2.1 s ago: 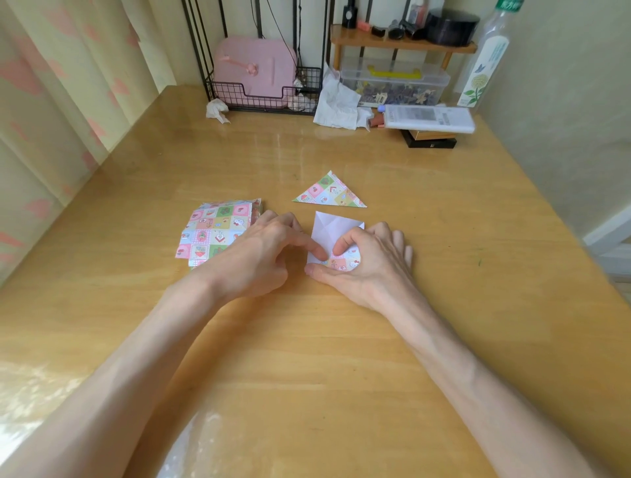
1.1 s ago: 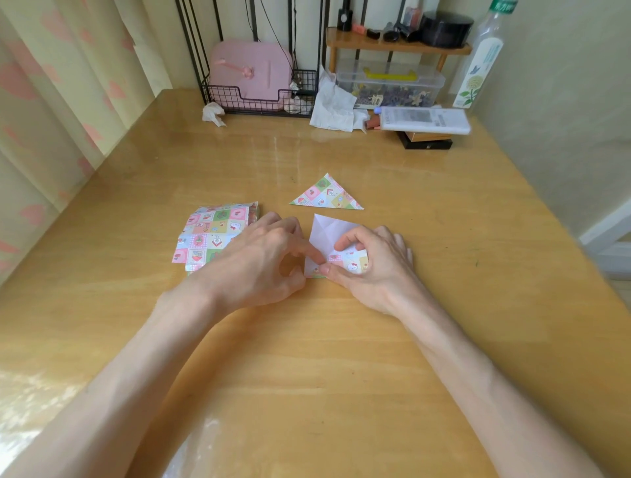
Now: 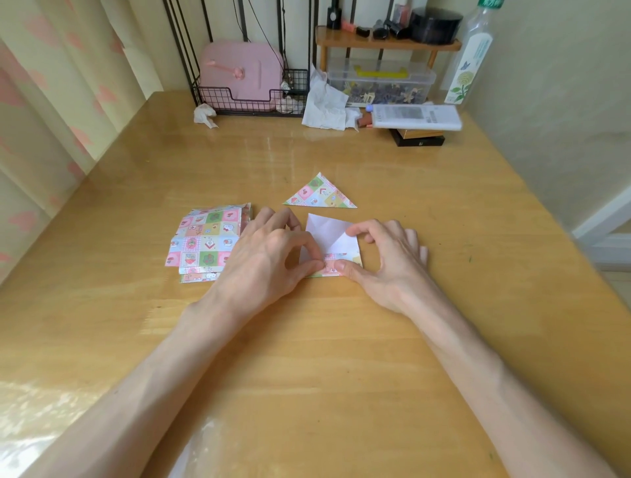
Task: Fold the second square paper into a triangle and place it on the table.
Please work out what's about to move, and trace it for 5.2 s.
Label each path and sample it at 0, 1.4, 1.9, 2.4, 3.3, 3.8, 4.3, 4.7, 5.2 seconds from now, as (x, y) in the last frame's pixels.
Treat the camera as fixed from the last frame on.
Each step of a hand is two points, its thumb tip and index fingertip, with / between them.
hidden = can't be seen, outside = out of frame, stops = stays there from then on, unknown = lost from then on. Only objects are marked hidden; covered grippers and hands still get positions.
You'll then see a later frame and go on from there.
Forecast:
left hand: (324, 264)/(317, 257) (313, 269)/(323, 254) (308, 271)/(324, 254) (312, 269)/(323, 255) (311, 265)/(316, 253) (345, 279)/(335, 249) (328, 268)/(329, 243) (318, 255)/(323, 256) (319, 256)/(324, 226)
right hand: (334, 261)/(348, 232) (316, 267)/(346, 223) (309, 269)/(345, 215) (316, 268)/(348, 216) (345, 247)/(351, 210) (358, 247)/(354, 207) (351, 247)/(343, 246) (347, 274)/(342, 258) (344, 260)/(336, 247)

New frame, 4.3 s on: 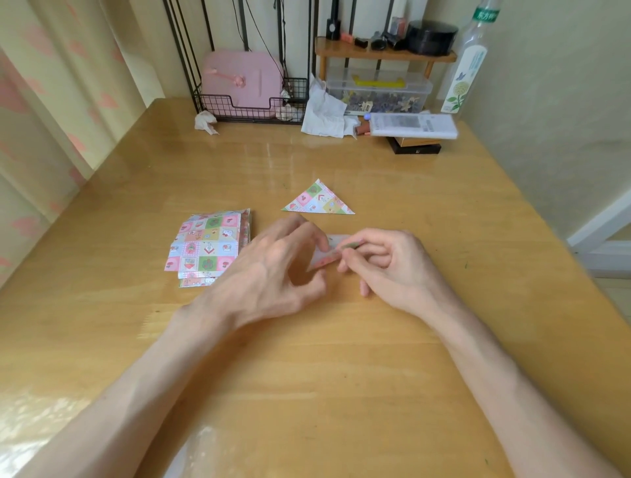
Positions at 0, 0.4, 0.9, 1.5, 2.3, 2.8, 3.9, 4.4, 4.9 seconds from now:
patterned origami paper: (327, 252) (328, 254) (324, 261) (324, 265) (324, 266) (325, 267) (321, 263) (320, 261) (314, 267)
left hand: (326, 273)/(327, 249) (316, 261)/(321, 261) (317, 262)/(322, 232) (318, 263)/(321, 253) (317, 262)/(330, 246) (318, 261)/(329, 246) (293, 270)/(308, 264) (294, 268)/(300, 240) (324, 246)/(323, 252)
right hand: (349, 253)/(341, 252) (345, 279)/(340, 264) (341, 266)/(334, 253) (339, 264)/(333, 257) (330, 267)/(332, 265) (323, 267)/(335, 261) (307, 269)/(328, 264) (308, 267)/(321, 244) (318, 258)/(326, 245)

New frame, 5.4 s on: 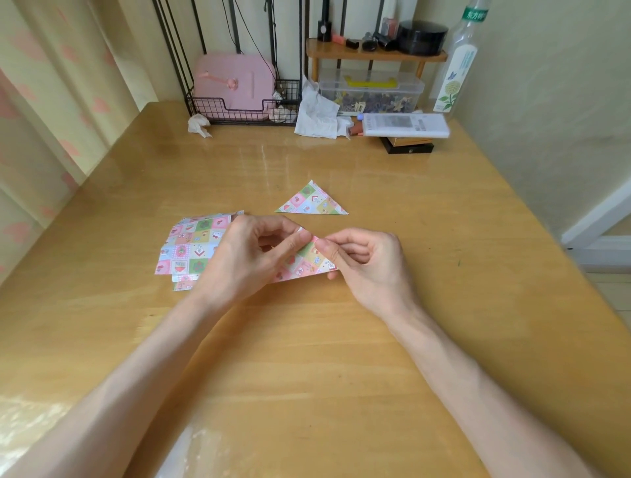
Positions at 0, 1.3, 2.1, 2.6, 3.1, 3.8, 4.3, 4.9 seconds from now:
patterned origami paper: (306, 261) (304, 243) (309, 246) (315, 244) (318, 241) (326, 239) (312, 236) (297, 195)
left hand: (308, 234)/(307, 247) (296, 216)/(291, 239) (303, 220)/(297, 241) (316, 231)/(315, 234) (321, 252)/(314, 271) (306, 236)/(306, 259) (292, 233)/(290, 257) (215, 183)/(226, 173)
right hand: (318, 240)/(321, 250) (331, 233)/(324, 246) (316, 249)/(317, 243) (313, 250)/(320, 251) (322, 247)/(326, 252) (329, 241)/(331, 246) (336, 243)/(338, 243) (316, 198)/(320, 195)

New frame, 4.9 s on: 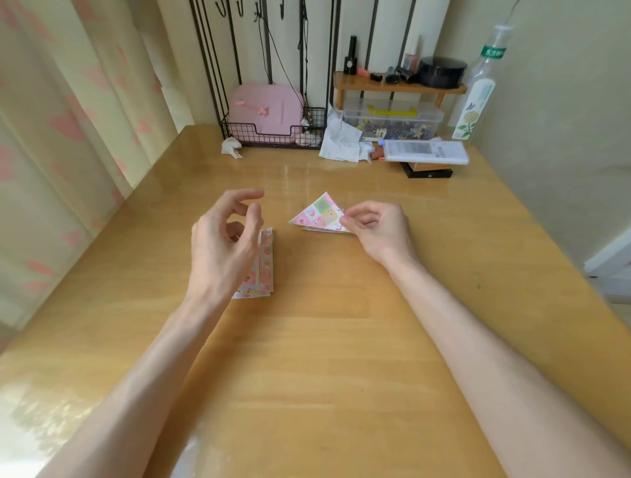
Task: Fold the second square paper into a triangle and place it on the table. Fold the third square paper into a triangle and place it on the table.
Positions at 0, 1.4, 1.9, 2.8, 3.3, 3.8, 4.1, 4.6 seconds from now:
patterned origami paper: (255, 264) (233, 260) (265, 242) (356, 274) (359, 277) (362, 262) (369, 277) (366, 280)
left hand: (253, 202)/(263, 194) (213, 230)/(235, 215) (205, 196)/(220, 184) (316, 287)/(321, 286) (310, 284)/(316, 287) (355, 301)/(359, 283) (329, 284)/(333, 283) (332, 302)/(330, 300)
right hand: (340, 218)/(344, 215) (239, 243)/(256, 252) (289, 232)/(291, 236) (372, 297)/(362, 293) (402, 283)/(388, 272) (380, 285)/(372, 281) (375, 315)/(364, 287) (375, 310)/(369, 304)

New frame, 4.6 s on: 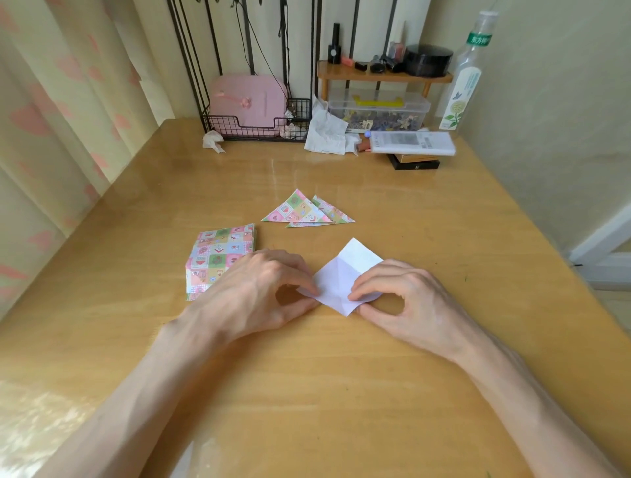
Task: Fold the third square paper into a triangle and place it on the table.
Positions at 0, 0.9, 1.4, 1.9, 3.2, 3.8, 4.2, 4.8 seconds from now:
left hand: (317, 299)/(314, 297) (318, 267)/(300, 284) (316, 270)/(291, 289) (320, 266)/(291, 285) (316, 272)/(289, 284) (318, 276)/(310, 269) (317, 284)/(327, 272) (274, 272)/(326, 273)
right hand: (361, 306)/(354, 300) (356, 275)/(347, 274) (356, 272)/(346, 272) (357, 272)/(346, 271) (358, 271)/(343, 268) (353, 275)/(346, 272) (333, 270)/(353, 283) (327, 276)/(342, 281)

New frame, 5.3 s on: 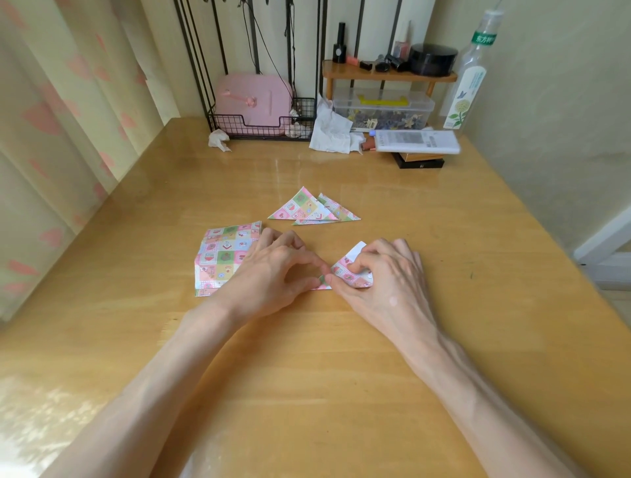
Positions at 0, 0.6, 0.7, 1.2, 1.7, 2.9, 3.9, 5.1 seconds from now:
left hand: (322, 279)/(333, 268) (327, 280)/(331, 269) (328, 281)/(331, 268) (327, 282)/(331, 270) (326, 279)/(330, 268) (328, 283)/(329, 268) (325, 285)/(332, 268) (264, 272)/(331, 270)
right hand: (328, 275)/(349, 276) (330, 276)/(353, 276) (331, 275)/(354, 276) (347, 269)/(346, 265) (351, 268)/(353, 284) (338, 273)/(345, 272) (321, 280)/(349, 269) (307, 286)/(345, 264)

